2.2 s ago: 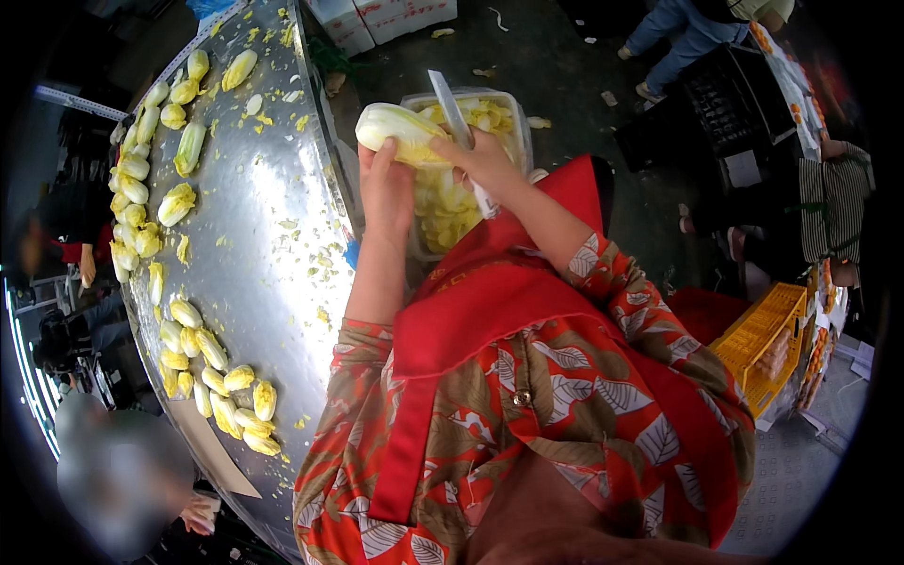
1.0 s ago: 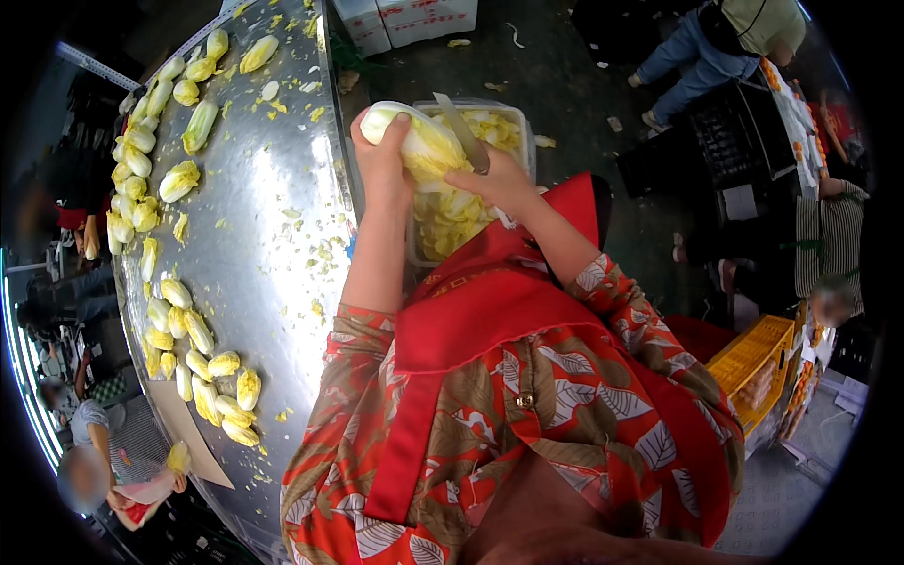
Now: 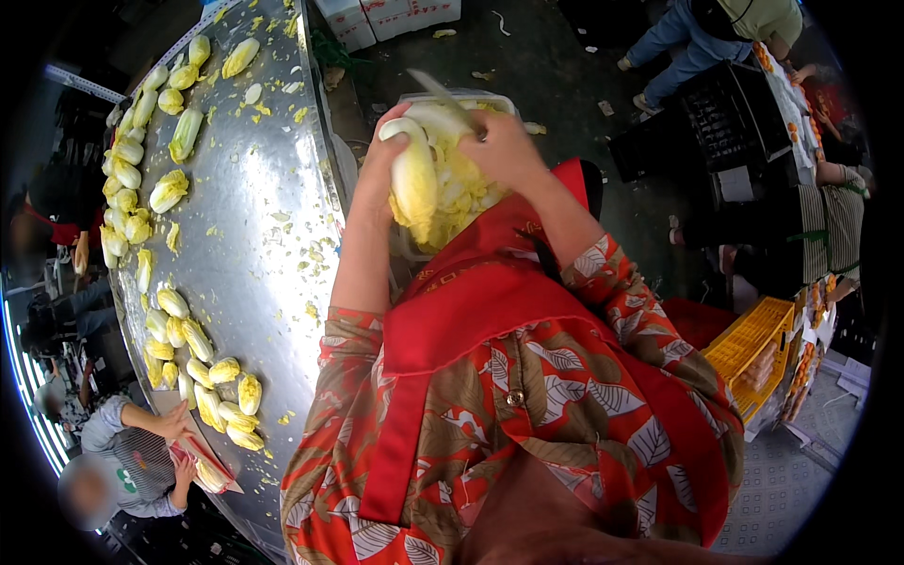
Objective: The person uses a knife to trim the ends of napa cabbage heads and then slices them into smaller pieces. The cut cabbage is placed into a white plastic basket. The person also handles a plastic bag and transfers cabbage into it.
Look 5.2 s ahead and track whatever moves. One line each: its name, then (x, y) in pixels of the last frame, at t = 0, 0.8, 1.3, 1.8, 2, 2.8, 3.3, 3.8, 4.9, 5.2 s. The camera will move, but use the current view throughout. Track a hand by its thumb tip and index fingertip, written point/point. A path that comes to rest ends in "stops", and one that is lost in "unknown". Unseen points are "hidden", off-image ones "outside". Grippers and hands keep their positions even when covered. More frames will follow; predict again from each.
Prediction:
napa cabbage head: (412, 175) (428, 120) (424, 135) (371, 142) (386, 141) (391, 136) (398, 131) (410, 128) (397, 141) (418, 135)
kitchen knife: (452, 106) (482, 117) (488, 117) (549, 109) (501, 115) (489, 134) (485, 132) (496, 135) (450, 105) (471, 104)
cabbage leaf: hidden hidden hidden (487, 116) (458, 128) hidden hidden hidden hidden hidden
left hand: (404, 133)/(409, 109) (414, 106)/(409, 93) (400, 140)/(388, 84) (366, 131)/(349, 108) (356, 122)/(377, 108) (343, 119)/(370, 104) (374, 112)/(357, 83) (391, 111)/(390, 83) (360, 116)/(393, 107) (376, 120)/(401, 101)
right hand: (465, 143)/(458, 122) (455, 158)/(459, 117) (471, 170)/(465, 130) (522, 132)/(519, 123) (489, 144)/(493, 135) (451, 158)/(438, 137) (452, 156)/(454, 151) (457, 143)/(457, 136) (428, 159)/(438, 110) (446, 140)/(439, 117)

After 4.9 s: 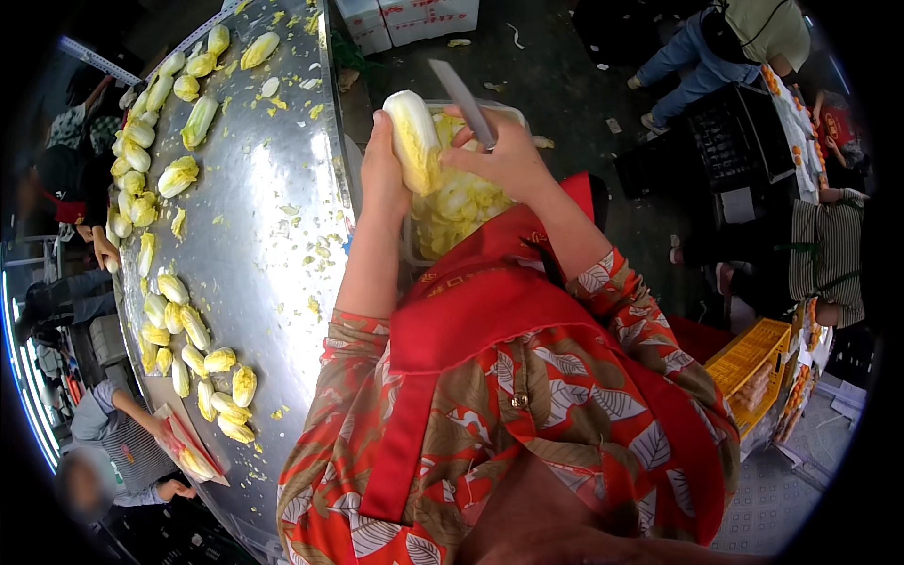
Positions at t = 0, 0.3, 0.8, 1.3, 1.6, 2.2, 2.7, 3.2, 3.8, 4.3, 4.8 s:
napa cabbage head: (414, 141) (435, 137) (423, 136) (429, 137) (438, 125) (441, 130) (413, 134) (423, 116) (391, 119) (419, 132) (423, 118)
kitchen knife: (469, 110) (489, 111) (489, 131) (491, 114) (471, 99) (459, 99) (504, 91) (471, 109) (528, 117) (447, 109) (450, 97)
left hand: (380, 114)/(412, 108) (396, 119)/(420, 102) (394, 116)/(410, 101) (412, 115)/(417, 88) (435, 123)/(426, 90) (439, 124)/(429, 91) (382, 102)/(396, 85) (421, 93)/(404, 77) (353, 101)/(378, 83) (415, 105)/(402, 85) (434, 107)/(400, 71)
right hand: (444, 160)/(456, 114) (462, 143)/(457, 121) (454, 162)/(452, 145) (454, 150)/(455, 132) (457, 148)/(455, 113) (458, 144)/(459, 110) (495, 132)/(487, 108) (450, 157)/(465, 127) (492, 158)/(503, 141) (434, 159)/(445, 120) (454, 138)/(453, 102)

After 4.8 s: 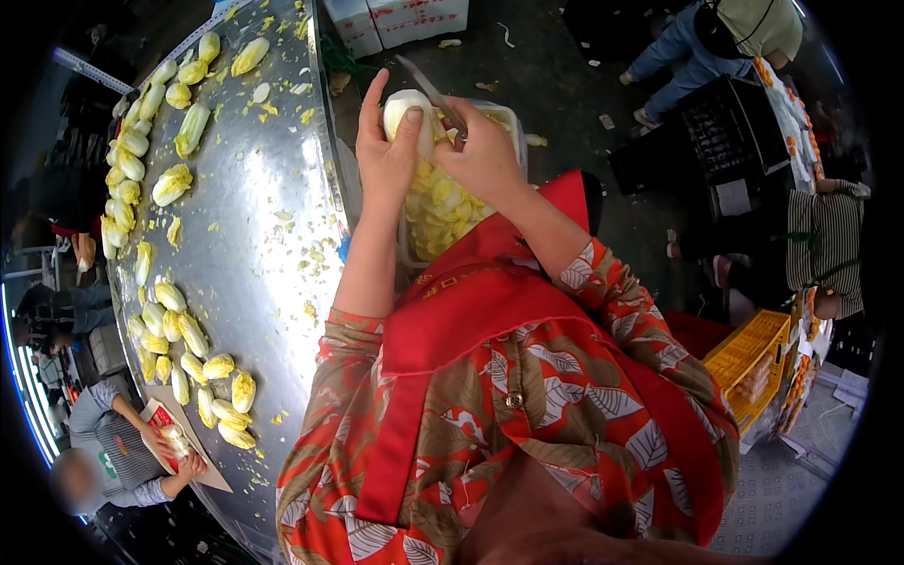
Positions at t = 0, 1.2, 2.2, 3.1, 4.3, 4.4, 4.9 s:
napa cabbage head: (410, 121) (387, 148) (427, 163) (409, 140) (415, 148) (415, 148) (402, 155)
kitchen knife: (435, 99) (480, 93) (430, 91) (446, 155) (424, 144) (424, 143) (472, 142)
left hand: (419, 110)/(385, 76) (360, 128)/(379, 94) (429, 144)/(420, 112) (393, 128)/(377, 89) (445, 152)/(427, 138) (445, 152)/(427, 137) (424, 155)/(406, 124)
right hand: (441, 140)/(439, 104) (474, 121)/(482, 109) (440, 113)/(446, 111) (445, 177)/(447, 162) (453, 146)/(445, 130) (453, 144)/(445, 130) (489, 130)/(483, 124)

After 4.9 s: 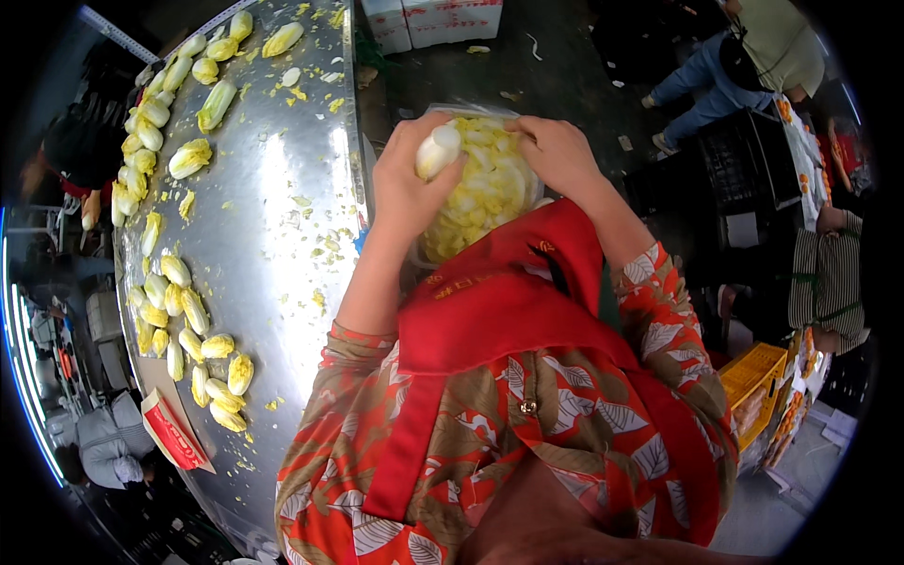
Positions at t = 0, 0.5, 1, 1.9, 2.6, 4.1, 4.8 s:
napa cabbage head: (438, 153) (301, 222) (183, 332) hidden hidden hidden hidden
kitchen knife: (504, 150) (537, 155) (543, 202) (570, 212) (602, 210) (502, 248) (503, 175)
left hand: (459, 156)/(446, 123) (292, 209)/(291, 200) (190, 311)/(187, 314) (387, 187)/(368, 151) (370, 191)/(373, 153) (430, 241)/(430, 260) (480, 187)/(465, 185)
right hand: (522, 140)/(516, 134) (521, 169)/(514, 165) (531, 209)/(516, 206) (551, 222)/(546, 220) (596, 228)/(586, 226) (507, 259)/(499, 258) (497, 191)/(496, 189)

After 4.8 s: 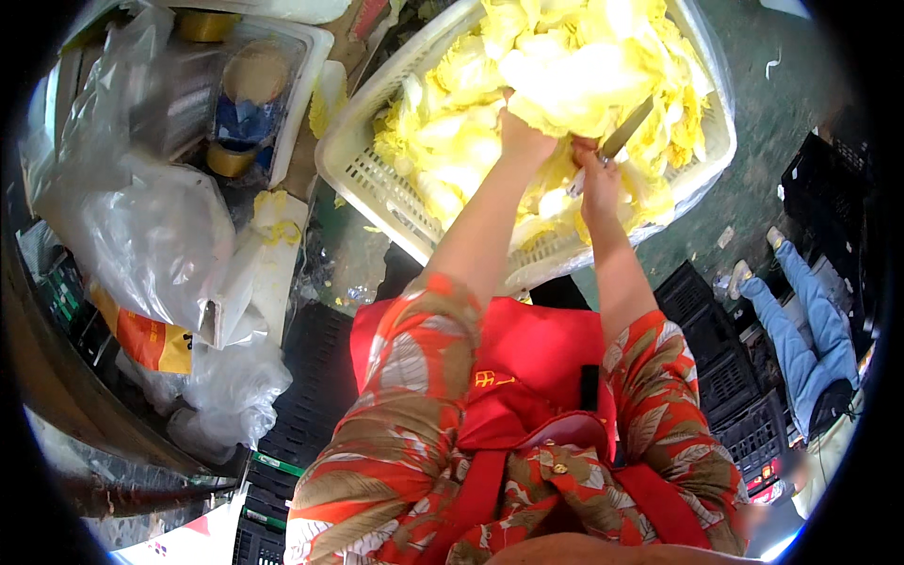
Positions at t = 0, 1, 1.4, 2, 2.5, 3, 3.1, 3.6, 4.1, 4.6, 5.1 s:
kitchen knife: (614, 143) (509, 53) (559, 64) (474, 138) (471, 144) (467, 133) (467, 130) (428, 206) (477, 152) (454, 216) (514, 268)
clear plastic bag: (537, 127) (537, 127) (534, 114) (522, 112) (535, 126) (545, 127) (547, 125) (541, 147) (525, 162) (521, 175) (515, 178)
pile of cabbage leaves: (551, 99) (559, 98) (557, 109) (547, 108) (556, 113) (559, 124) (556, 122) (570, 113) stops
left hand: (562, 116)/(542, 85) (380, 134)/(373, 126) (411, 111)/(406, 115) (489, 158)/(472, 133) (407, 116)/(386, 114) (389, 154)/(386, 145) (385, 158)/(385, 146) (384, 170)/(374, 165) (366, 161)/(351, 144) (338, 138)/(346, 141) (335, 120)/(345, 121)
right hand: (580, 152)/(581, 144) (472, 79)/(471, 62) (516, 80)/(515, 62) (469, 143)/(462, 125) (486, 158)/(470, 136) (487, 154)/(473, 133) (486, 153)/(472, 135) (428, 243)/(413, 224) (467, 194)/(462, 172) (444, 246)/(442, 222) (488, 265)/(491, 259)

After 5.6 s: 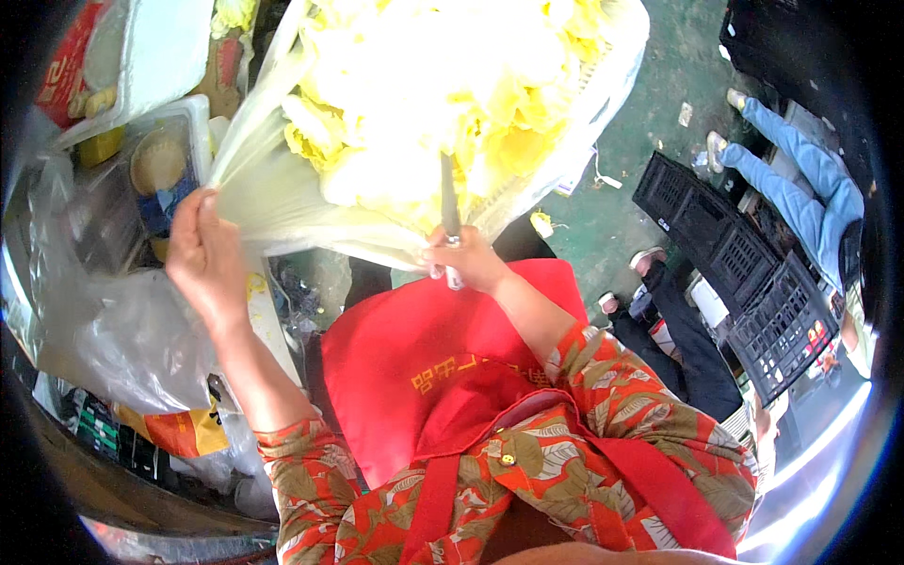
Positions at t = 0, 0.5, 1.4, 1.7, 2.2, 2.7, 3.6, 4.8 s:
kitchen knife: (451, 216) (575, 195) (665, 182) (656, 138) (718, 38) (703, 35) outside hidden
clear plastic bag: (424, 120) (442, 115) (478, 81) (465, 59) (476, 43) (469, 33) (431, 62) (407, 102)
left hand: (205, 206)/(207, 196) (213, 233)/(212, 219) (242, 259)/(251, 248) (250, 267)/(251, 259) (237, 255)/(232, 235) (279, 267)/(290, 254) (269, 308)/(281, 302) (340, 351)/(358, 348)
right hand: (425, 252)/(425, 253) (532, 199)/(531, 190) (635, 174)/(633, 165) (640, 119)/(636, 111) (672, 30)/(671, 31) (672, 42)/(675, 39) outside unknown

